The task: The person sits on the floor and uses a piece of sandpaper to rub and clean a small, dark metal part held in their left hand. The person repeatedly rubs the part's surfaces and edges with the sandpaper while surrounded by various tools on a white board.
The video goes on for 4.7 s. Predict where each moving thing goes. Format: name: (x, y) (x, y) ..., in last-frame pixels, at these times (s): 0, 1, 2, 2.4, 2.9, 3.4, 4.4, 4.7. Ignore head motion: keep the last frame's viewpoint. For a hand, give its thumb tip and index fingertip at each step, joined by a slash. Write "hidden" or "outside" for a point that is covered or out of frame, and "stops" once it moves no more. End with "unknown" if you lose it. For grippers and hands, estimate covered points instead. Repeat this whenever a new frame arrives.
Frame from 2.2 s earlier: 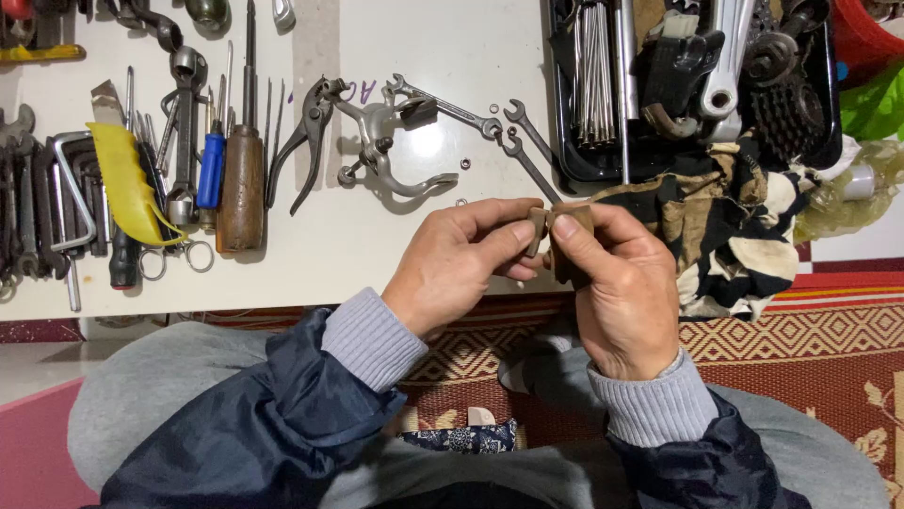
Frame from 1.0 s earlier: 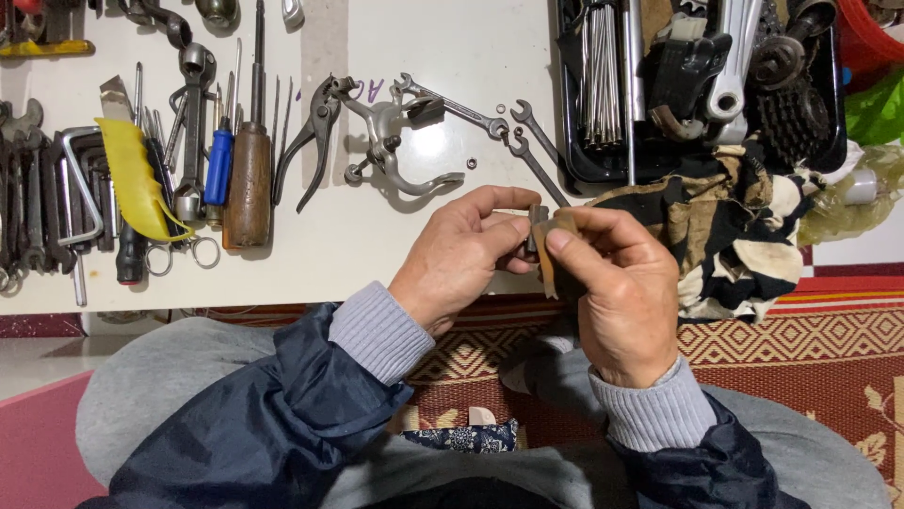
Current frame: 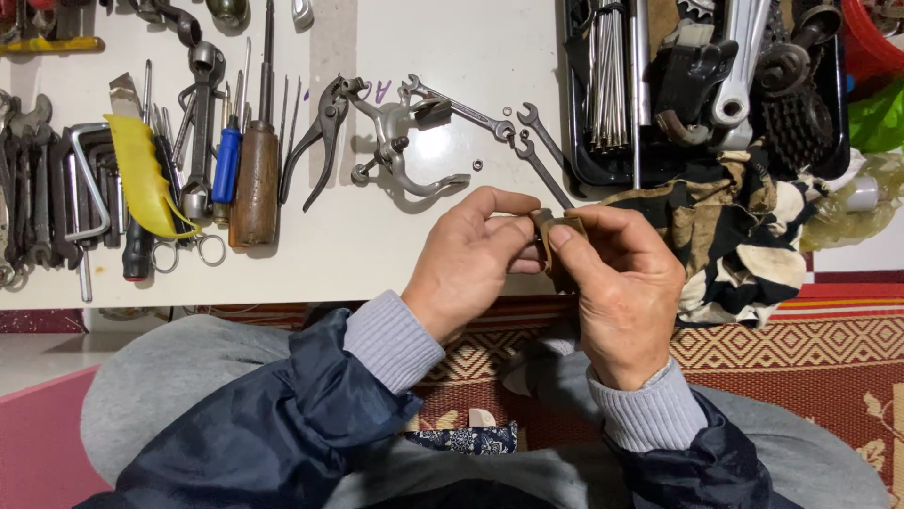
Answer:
folded brown sandpaper: (562, 252) (565, 240) (564, 246) (560, 257) (566, 252) (561, 265) (565, 267) (563, 272)
left hand: (527, 226)/(537, 206) (538, 240)/(538, 225) (548, 230)/(542, 217) (542, 231)/(539, 214) (552, 237)/(551, 219) (548, 242)/(548, 220) stops

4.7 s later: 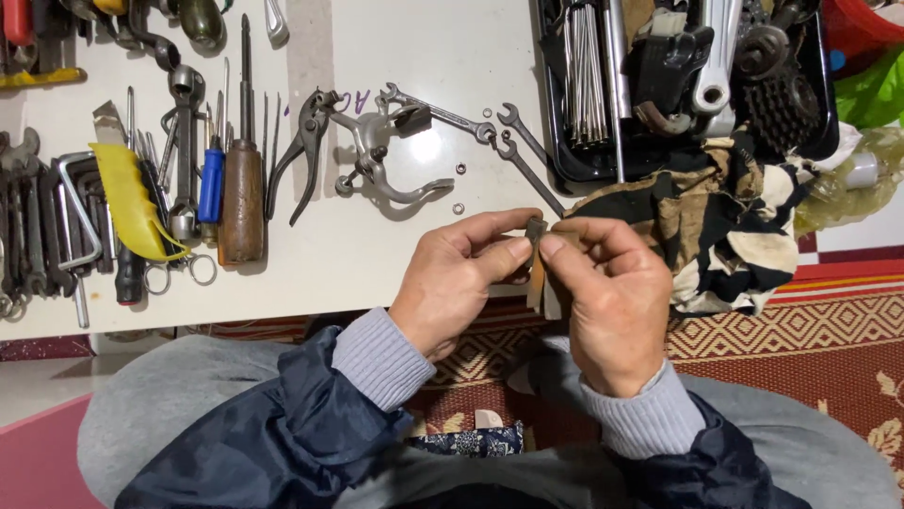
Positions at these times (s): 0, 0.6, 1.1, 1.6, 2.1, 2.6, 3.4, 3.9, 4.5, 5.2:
folded brown sandpaper: (547, 271) (548, 273) (550, 270) (545, 278) (548, 273) (566, 247) (551, 260) (551, 251) (552, 252) (548, 260)
left hand: (528, 242)/(530, 213) (527, 240)/(532, 212) (535, 247)/(542, 219) (527, 240)/(533, 211) (528, 239)/(535, 213) (538, 253)/(554, 224) (517, 231)/(532, 206) (522, 232)/(526, 209) (524, 236)/(528, 212) (520, 237)/(523, 217)
right hand: (541, 240)/(557, 219) (540, 239)/(559, 220) (545, 233)/(565, 216) (540, 248)/(560, 228) (547, 232)/(564, 213) (574, 209)/(589, 197) (545, 234)/(561, 213) (549, 219)/(563, 205) (546, 221)/(561, 206) (542, 229)/(556, 215)

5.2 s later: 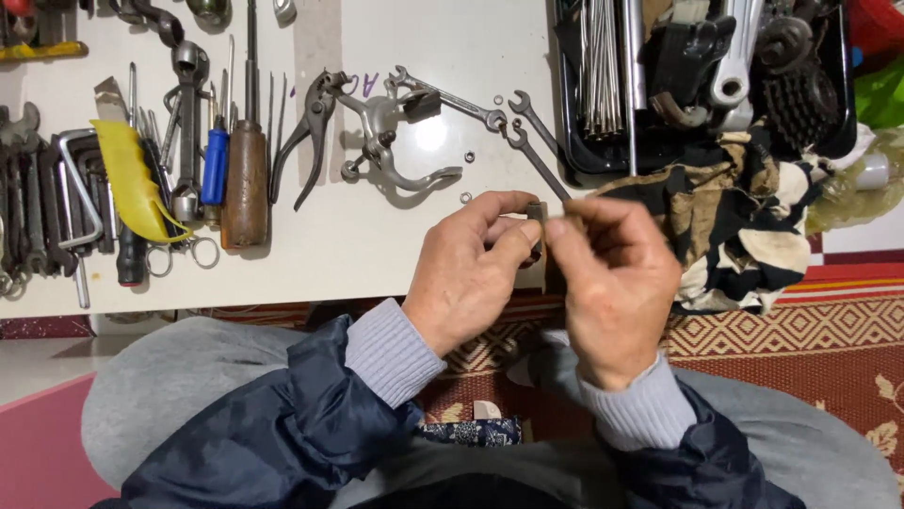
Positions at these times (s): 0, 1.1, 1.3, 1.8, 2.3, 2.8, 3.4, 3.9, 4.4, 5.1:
left hand: (532, 228)/(534, 207) (528, 212)/(532, 193) (528, 215)/(533, 195) (531, 221)/(540, 199) (525, 219)/(534, 200) (535, 230)/(552, 210) (539, 231)/(553, 209) (535, 229)/(545, 203) (542, 231)/(552, 210) (527, 210)/(539, 186)
right hand: (555, 220)/(569, 206) (553, 226)/(578, 203) (553, 217)/(577, 196) (554, 215)/(579, 194) (547, 230)/(570, 213) (561, 211)/(588, 195) (562, 212)/(587, 196) (555, 228)/(577, 211) (568, 211)/(594, 201) (569, 225)/(601, 201)

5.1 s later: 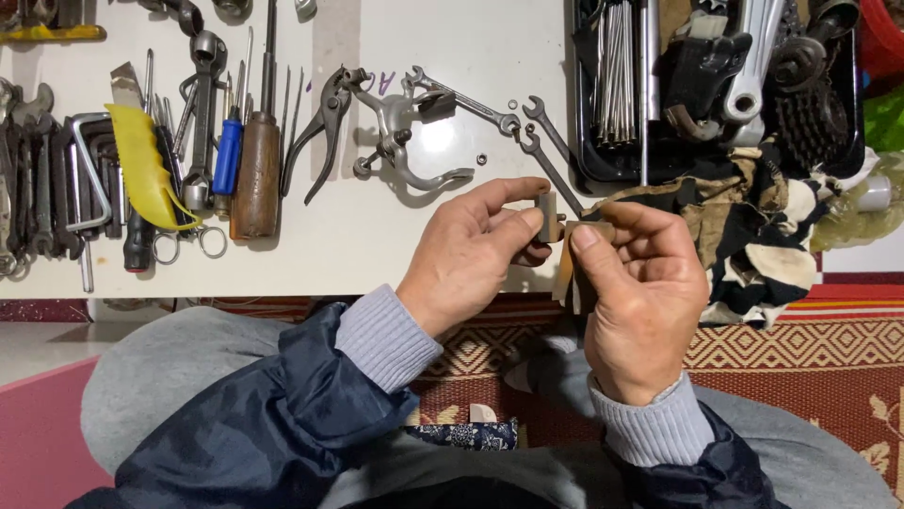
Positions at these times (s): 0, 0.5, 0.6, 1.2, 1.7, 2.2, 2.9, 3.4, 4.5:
small dark metal brake pad: (547, 216) (549, 227) (547, 227) (551, 235) (558, 239) (554, 231) (552, 232) (548, 232) (539, 213)
folded brown sandpaper: (575, 263) (568, 258) (566, 260) (569, 264) (579, 252) (604, 239) (571, 250) (568, 257) (578, 237)
left hand: (538, 214)/(550, 191) (543, 229)/(555, 203) (541, 229)/(552, 204) (546, 239)/(561, 214) (551, 242)/(564, 220) (545, 231)/(558, 211) (547, 236)/(562, 218) (544, 236)/(557, 212) (536, 211)/(541, 192)
right hand: (579, 231)/(612, 208) (568, 225)/(594, 211) (565, 230)/(591, 213) (570, 231)/(595, 217) (581, 215)/(611, 205) (603, 206)/(644, 181) (567, 220)/(589, 205) (565, 232)/(586, 220) (582, 231)/(605, 197)

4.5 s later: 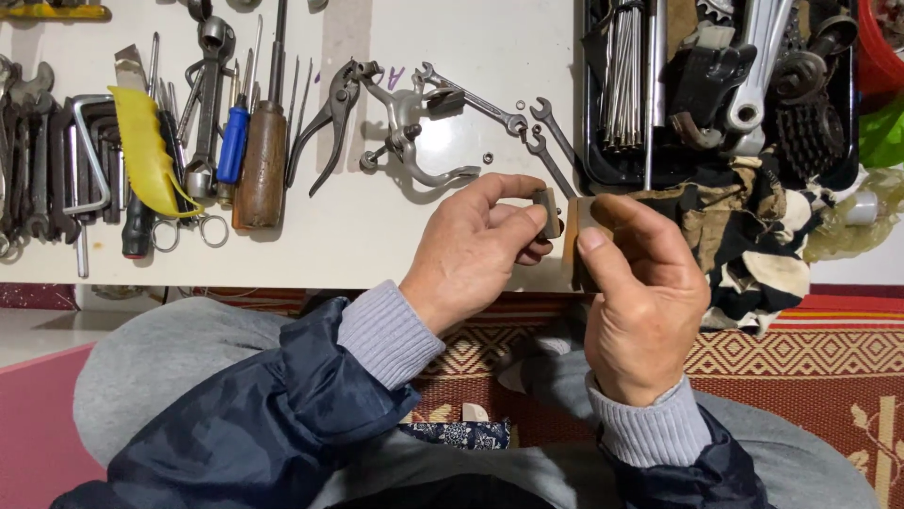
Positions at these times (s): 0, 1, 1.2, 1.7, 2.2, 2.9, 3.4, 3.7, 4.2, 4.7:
small dark metal brake pad: (545, 213) (548, 219) (554, 220) (556, 227) (561, 232) (559, 228) (560, 231) (562, 219) (562, 225) (567, 241)
folded brown sandpaper: (583, 238) (592, 229) (586, 233) (581, 238) (589, 236) (599, 233) (586, 239) (621, 231) (590, 250) (594, 248)
left hand: (542, 211)/(547, 193) (543, 213)/(550, 194) (541, 212)/(545, 206) (547, 218)/(558, 212) (557, 229)/(557, 228) (553, 229)/(557, 220) (557, 231)/(563, 219) (558, 222)/(567, 211) (560, 228)/(567, 212) (564, 245)/(572, 228)
right hand: (588, 232)/(611, 199) (587, 221)/(610, 198) (586, 224)/(606, 199) (578, 225)/(599, 203) (584, 224)/(598, 202) (600, 220)/(616, 191) (584, 224)/(604, 197) (625, 217)/(648, 188) (585, 233)/(606, 205) (593, 228)/(602, 203)

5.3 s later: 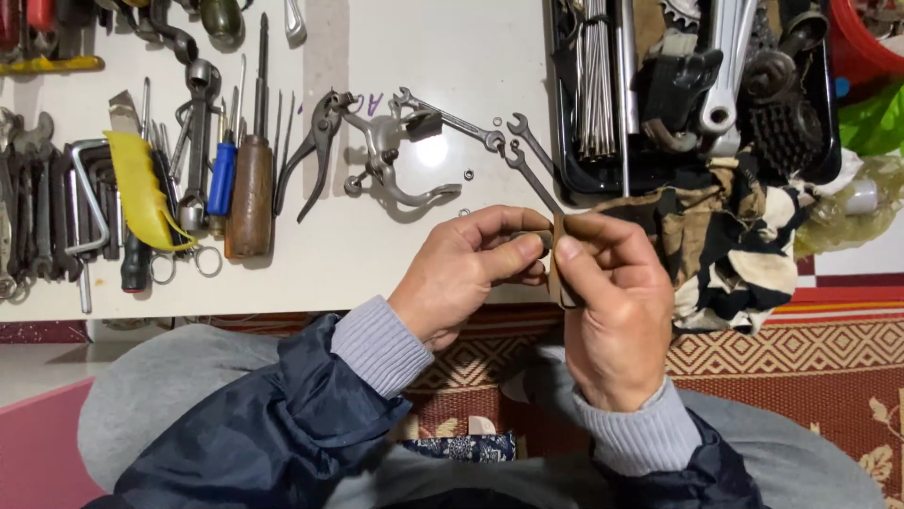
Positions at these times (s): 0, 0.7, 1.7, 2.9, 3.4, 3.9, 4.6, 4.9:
small dark metal brake pad: (538, 242) (539, 237) (543, 234) (537, 251) (540, 260) stops
folded brown sandpaper: (565, 259) (567, 251) (589, 254) (559, 265) (560, 272) (563, 272) stops
left hand: (537, 246)/(547, 226) (534, 237)/(544, 228) (530, 231)/(550, 233) (535, 235)/(549, 254) (542, 243)/(550, 263) stops
right hand: (564, 243)/(575, 220) (561, 235)/(578, 212) (589, 232)/(611, 199) (560, 246)/(579, 225) (563, 242)/(583, 231) (565, 242)/(582, 233) (559, 250)/(579, 246) (567, 243)/(583, 237)

